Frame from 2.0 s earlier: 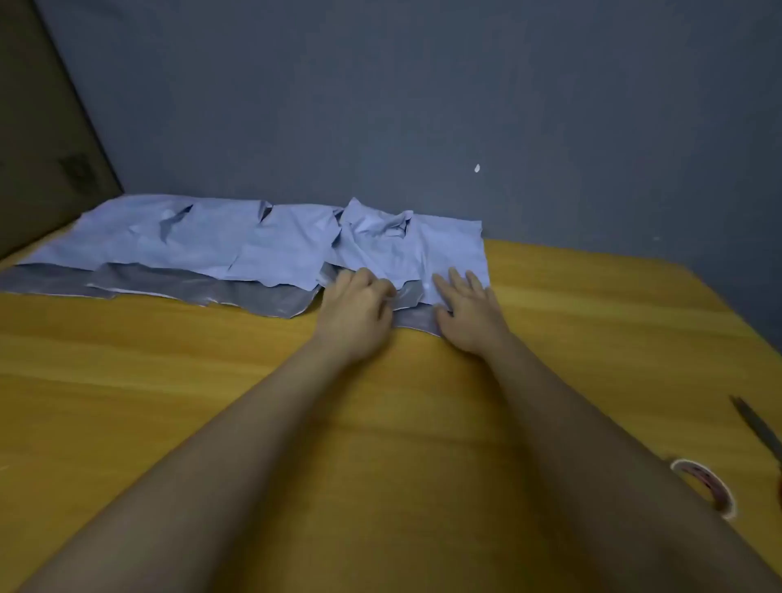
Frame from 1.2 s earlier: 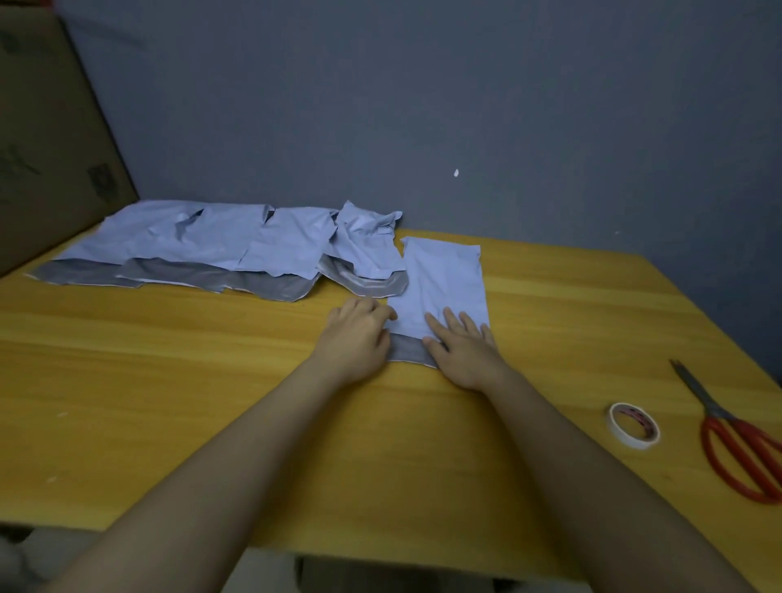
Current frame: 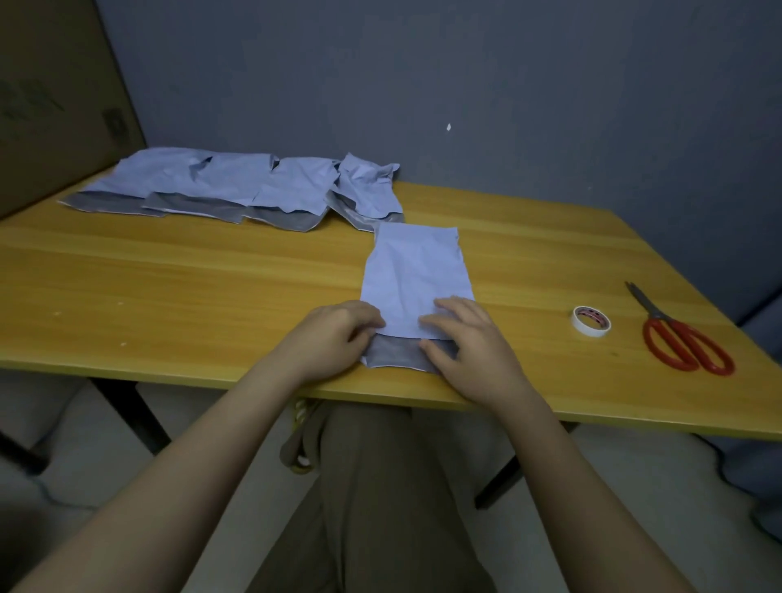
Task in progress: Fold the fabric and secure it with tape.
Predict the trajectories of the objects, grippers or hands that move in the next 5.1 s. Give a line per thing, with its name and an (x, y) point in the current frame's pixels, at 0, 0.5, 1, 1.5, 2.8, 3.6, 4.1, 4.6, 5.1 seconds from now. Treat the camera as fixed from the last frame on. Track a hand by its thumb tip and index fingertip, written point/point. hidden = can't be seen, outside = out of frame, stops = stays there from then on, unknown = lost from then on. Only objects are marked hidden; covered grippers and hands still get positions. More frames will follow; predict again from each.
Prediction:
left hand: (371, 326)/(383, 319) (376, 372)/(377, 356) (376, 343)/(363, 343) (371, 324)/(359, 324) (357, 297)/(346, 304) (362, 272)/(350, 278) (364, 275)/(350, 279) (361, 279)/(349, 282) (361, 282)/(348, 282)
right hand: (422, 339)/(419, 315) (414, 369)/(411, 358) (429, 370)/(427, 367) (461, 347)/(456, 345) (471, 311)/(474, 308) (476, 284)/(473, 289) (470, 290)/(475, 297) (470, 293)/(474, 303) (472, 296)/(475, 308)

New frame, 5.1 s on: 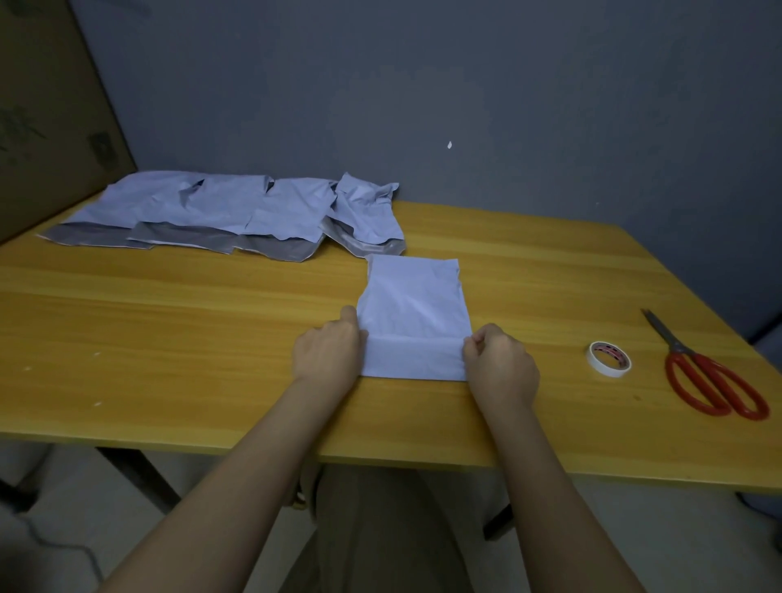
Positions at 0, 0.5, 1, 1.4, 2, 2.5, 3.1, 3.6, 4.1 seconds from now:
left hand: (360, 322)/(346, 321) (349, 325)/(346, 324) (347, 330)/(346, 320) (341, 358)/(355, 346) (332, 385)/(349, 372) (344, 368)/(358, 351) (417, 353)/(406, 317) (413, 356)/(405, 322) (413, 375)/(352, 315)
right hand: (480, 335)/(483, 347) (482, 337)/(484, 345) (479, 333)/(473, 332) (478, 336)/(466, 330) (412, 351)/(401, 326) (454, 359)/(451, 333) (451, 360)/(451, 333) (419, 353)/(417, 323) (443, 362)/(469, 328)

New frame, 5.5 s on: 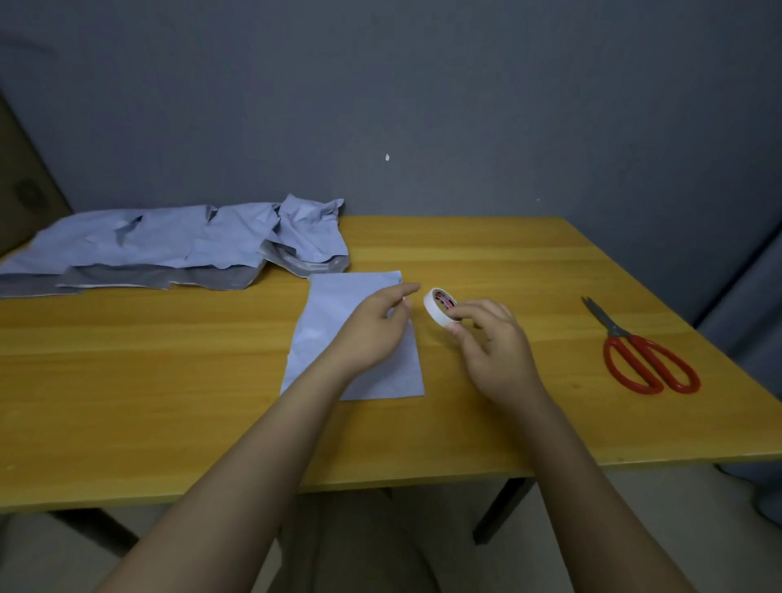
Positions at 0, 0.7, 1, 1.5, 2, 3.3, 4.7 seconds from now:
white tape roll: (442, 307) (356, 293) (350, 288) (338, 286) (341, 290) (342, 302) (338, 320)
left hand: (408, 298)/(419, 281) (348, 276)/(359, 271) (335, 282)/(339, 274) (328, 286)/(332, 284) (327, 288)/(329, 292) (318, 292)/(320, 296) (301, 311)/(304, 316)
right hand: (452, 323)/(444, 315) (349, 304)/(351, 304) (355, 302)/(355, 298) (340, 293)/(342, 301) (338, 298)/(341, 299) (335, 293)/(342, 281) (314, 309)/(321, 315)

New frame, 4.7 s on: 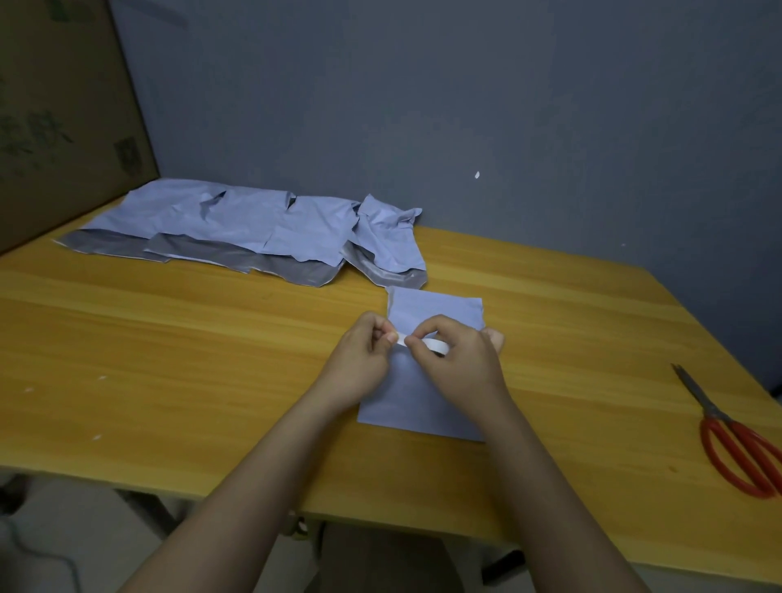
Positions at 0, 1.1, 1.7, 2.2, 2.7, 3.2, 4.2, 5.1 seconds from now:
pale lavender fabric pouch: (420, 373) (433, 373) (435, 375) (433, 370) stops
white tape roll: (434, 347) (414, 369) (437, 356) (414, 369) (406, 367) stops
left hand: (391, 328)/(393, 334) (385, 392)/(371, 359) (383, 395)/(378, 371) (373, 382)/(378, 379) (367, 386)/(372, 388) (376, 398)/(372, 388) (373, 388)/(377, 383) (365, 376)/(369, 375)
right hand: (407, 329)/(414, 337) (382, 357)/(393, 361) (409, 337)/(419, 344) (386, 355)/(395, 361) (381, 354)/(388, 362) (379, 357)/(386, 366) stops

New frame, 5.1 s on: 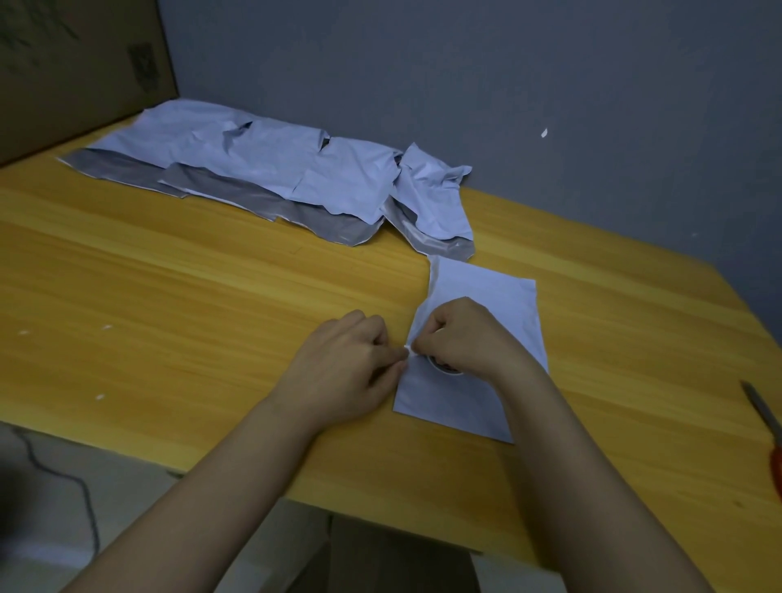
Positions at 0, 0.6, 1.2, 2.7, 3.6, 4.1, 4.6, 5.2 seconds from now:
white tape roll: (447, 359) (447, 359) (450, 358) (453, 348) (449, 348) (451, 349) (459, 350) (470, 352)
left hand: (406, 361)/(407, 357) (407, 355)/(402, 355) (416, 366)/(394, 363) (417, 343)/(396, 346) (416, 342)/(391, 343) (418, 342)/(396, 337) (415, 339)/(401, 329) (415, 339)/(401, 329)
right hand: (415, 343)/(431, 351) (407, 346)/(426, 346) (411, 341)/(432, 328) (438, 320)/(432, 329) (441, 320)/(450, 337) (439, 320)/(449, 336) (445, 317)/(449, 313) (453, 316)/(453, 314)

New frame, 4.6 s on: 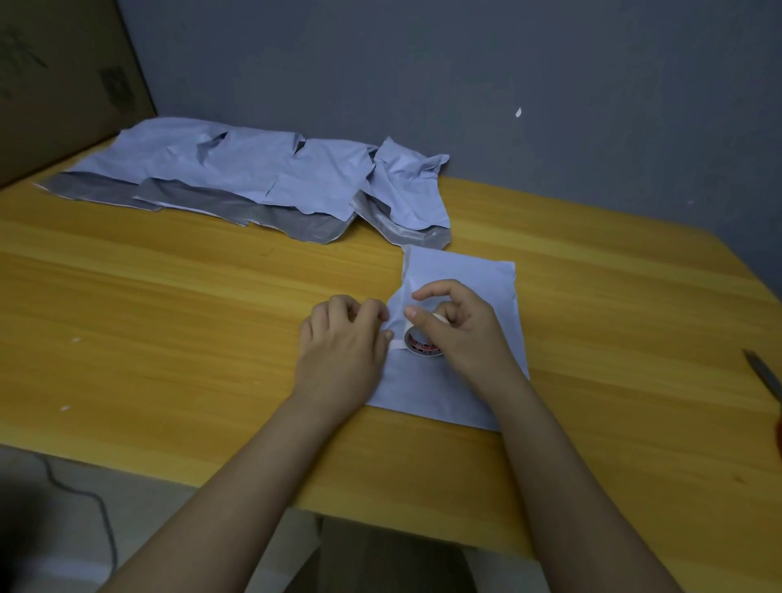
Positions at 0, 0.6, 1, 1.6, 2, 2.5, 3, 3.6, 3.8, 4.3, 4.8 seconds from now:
white tape roll: (426, 337) (438, 339) (442, 340) (452, 340) (448, 331) (447, 330) (445, 340) stops
left hand: (384, 331)/(373, 322) (384, 331)/(373, 322) (383, 330)/(373, 323) (382, 330)/(372, 323) (380, 330)/(371, 322) (381, 331)/(371, 325) (380, 331)/(370, 325) (377, 326)/(373, 311) (367, 329)/(375, 310) (395, 372)/(393, 363) (408, 375)/(390, 370)
right hand: (409, 304)/(414, 300) (418, 303)/(418, 301) (432, 299)/(425, 295) (452, 293)/(436, 293) (445, 298)/(438, 259) (441, 292)/(424, 265) (438, 305)/(418, 283) (444, 309)/(422, 294) (440, 309)/(418, 294) (444, 310)/(422, 294) (437, 307)/(426, 293)

